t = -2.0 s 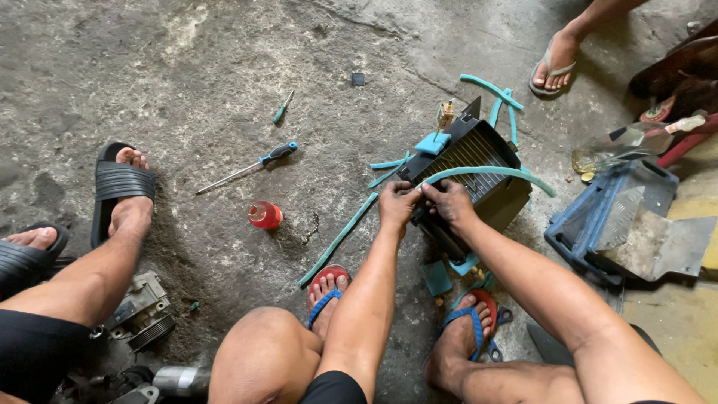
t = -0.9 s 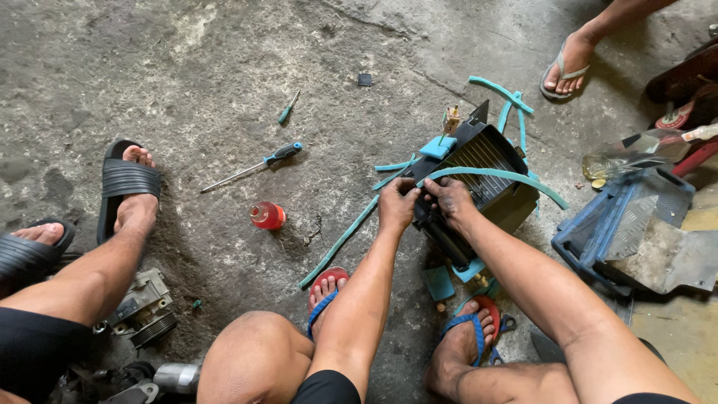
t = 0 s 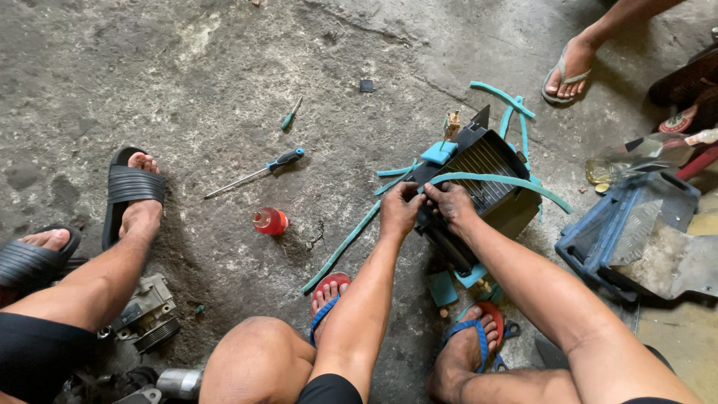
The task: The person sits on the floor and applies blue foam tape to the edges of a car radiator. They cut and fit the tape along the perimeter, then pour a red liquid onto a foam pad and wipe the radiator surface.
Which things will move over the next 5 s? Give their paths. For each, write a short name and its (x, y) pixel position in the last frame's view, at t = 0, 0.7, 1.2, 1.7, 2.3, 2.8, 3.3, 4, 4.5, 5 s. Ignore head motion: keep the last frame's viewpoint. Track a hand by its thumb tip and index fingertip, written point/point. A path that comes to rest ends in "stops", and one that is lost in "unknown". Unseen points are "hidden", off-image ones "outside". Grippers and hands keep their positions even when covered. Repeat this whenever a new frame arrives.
long blue foam tape strip: (491, 177) (486, 179) (486, 175) (486, 175) (484, 175) (480, 167) (478, 163) (482, 138) (482, 138) (469, 155)
car radiator in black housing: (478, 191) (475, 192) (476, 188) (476, 188) (475, 188) (474, 190) (475, 190) (466, 175) (479, 201) (473, 202)
left hand: (423, 196)/(417, 185) (433, 196)/(418, 179) (431, 187)/(425, 175) (432, 186)/(425, 176) (439, 182)/(429, 172) (440, 179)/(433, 171) (446, 173)/(434, 168) (400, 162)/(381, 159) (393, 154)/(391, 164) (449, 186)/(429, 157)
right hand: (427, 186)/(428, 192) (441, 182)/(440, 190) (441, 177)/(438, 183) (440, 175)/(439, 182) (451, 173)/(446, 179) (453, 167)/(452, 174) (453, 164)/(451, 174) (459, 185)/(467, 183) (591, 217)/(604, 187) (491, 182)/(497, 158)

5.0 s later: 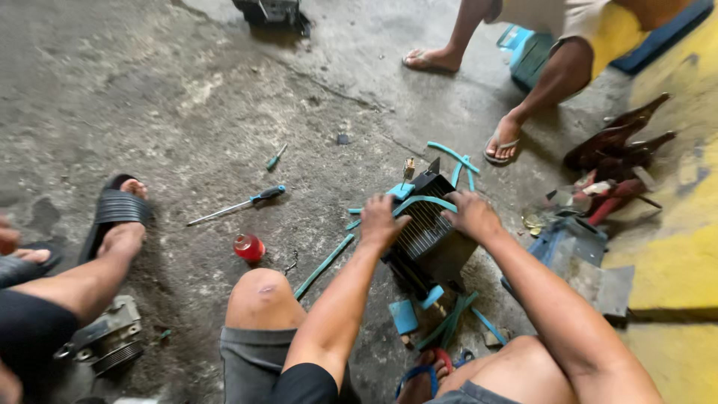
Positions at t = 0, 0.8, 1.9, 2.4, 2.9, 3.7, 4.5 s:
long blue foam tape strip: (426, 199) (434, 208) (431, 200) (431, 198) (431, 195) (435, 186) (430, 189)
left hand: (409, 220)/(393, 196) (409, 209)/(409, 192) (413, 210)/(406, 201) (413, 207)/(408, 198) (414, 206)/(408, 196) (419, 193)/(415, 186) (423, 189)/(417, 184)
right hand: (443, 216)/(447, 198) (415, 212)/(418, 224) (431, 197)/(430, 199) (429, 195)/(429, 198) (428, 192)/(429, 196) (432, 182)/(433, 187) (434, 197)/(436, 204)

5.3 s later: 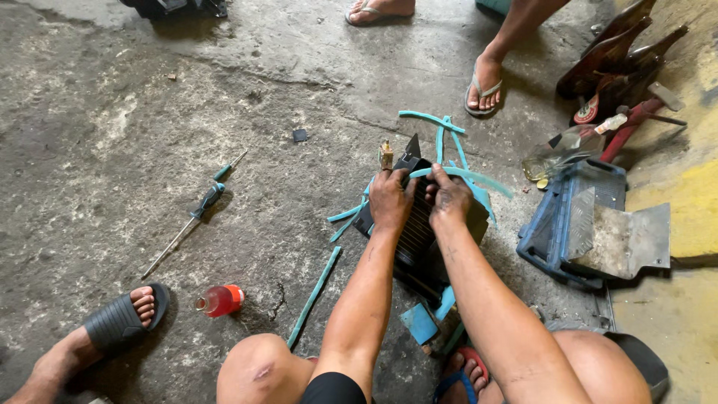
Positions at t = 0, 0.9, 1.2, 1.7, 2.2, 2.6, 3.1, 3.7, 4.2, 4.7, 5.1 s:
left hand: (416, 180)/(407, 173) (415, 176)/(408, 168) (417, 176)/(408, 157) (404, 173)/(399, 172) (413, 185)/(409, 160) (415, 175)/(409, 164) (418, 169)/(409, 164) (418, 168)/(410, 161) stops
right hand: (437, 165)/(438, 174) (437, 174)/(434, 176) (435, 175)/(437, 174) (432, 176)/(429, 179) (424, 176)/(424, 192) (426, 176)/(430, 180) (424, 175)/(425, 174) (428, 177)/(422, 176) (425, 175)/(418, 175) stops

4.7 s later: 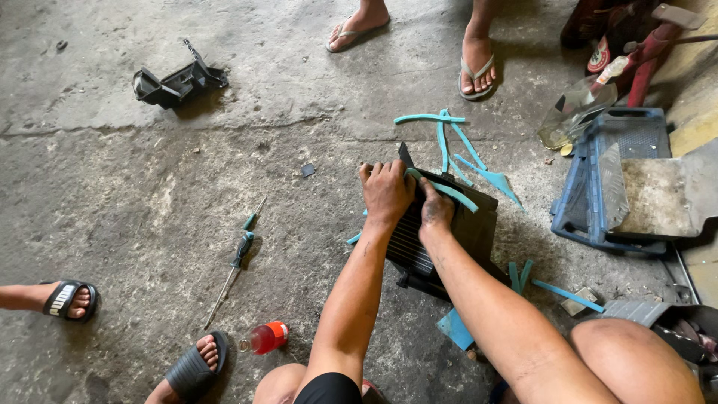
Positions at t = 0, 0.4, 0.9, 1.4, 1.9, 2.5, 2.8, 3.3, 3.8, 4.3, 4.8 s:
long blue foam tape strip: (412, 173) (411, 174) (415, 173) (422, 175) (427, 176) (416, 166) stops
left hand: (410, 175)/(401, 170) (408, 173)/(400, 169) (409, 175)/(408, 166) (414, 174)/(415, 170) (413, 178)/(418, 170) (442, 186)/(434, 179) (432, 178)/(435, 180) (434, 170)/(438, 175) (433, 172)/(436, 177) (448, 177)/(446, 181) (450, 176)/(447, 183)
right hand: (423, 179)/(419, 180) (421, 178)/(418, 182) (424, 178)/(422, 184) (423, 176)/(422, 177) (426, 173)/(423, 175) (463, 167)/(479, 172) (469, 194)/(481, 179) (465, 207)/(476, 183) stops

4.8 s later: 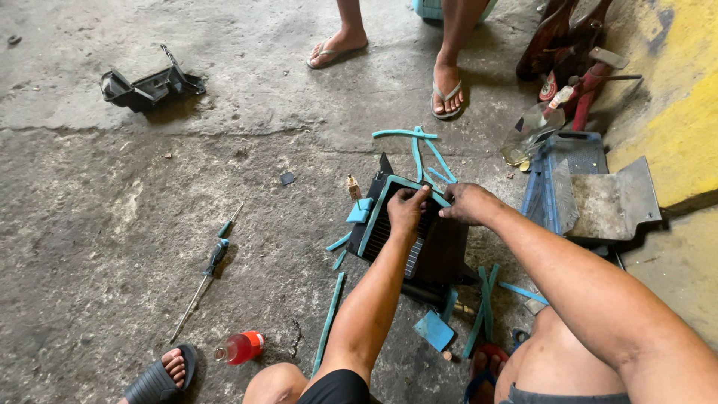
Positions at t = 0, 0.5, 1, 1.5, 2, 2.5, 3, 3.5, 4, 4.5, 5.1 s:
left hand: (426, 187)/(422, 193) (432, 190)/(430, 198) (434, 190)/(430, 197) (436, 194)/(430, 198) (436, 197)/(430, 199) (435, 196)/(430, 199) (431, 196)/(427, 195) (432, 196)/(428, 195) (429, 200)/(425, 200) (434, 200)/(432, 200) (435, 203)/(432, 199)
right hand: (442, 216)/(448, 199) (442, 214)/(450, 198) (444, 211)/(452, 197) (444, 211)/(453, 198) (443, 209)/(452, 196) (447, 211)/(456, 198) (435, 231)/(438, 218) (446, 220)/(455, 214) stops

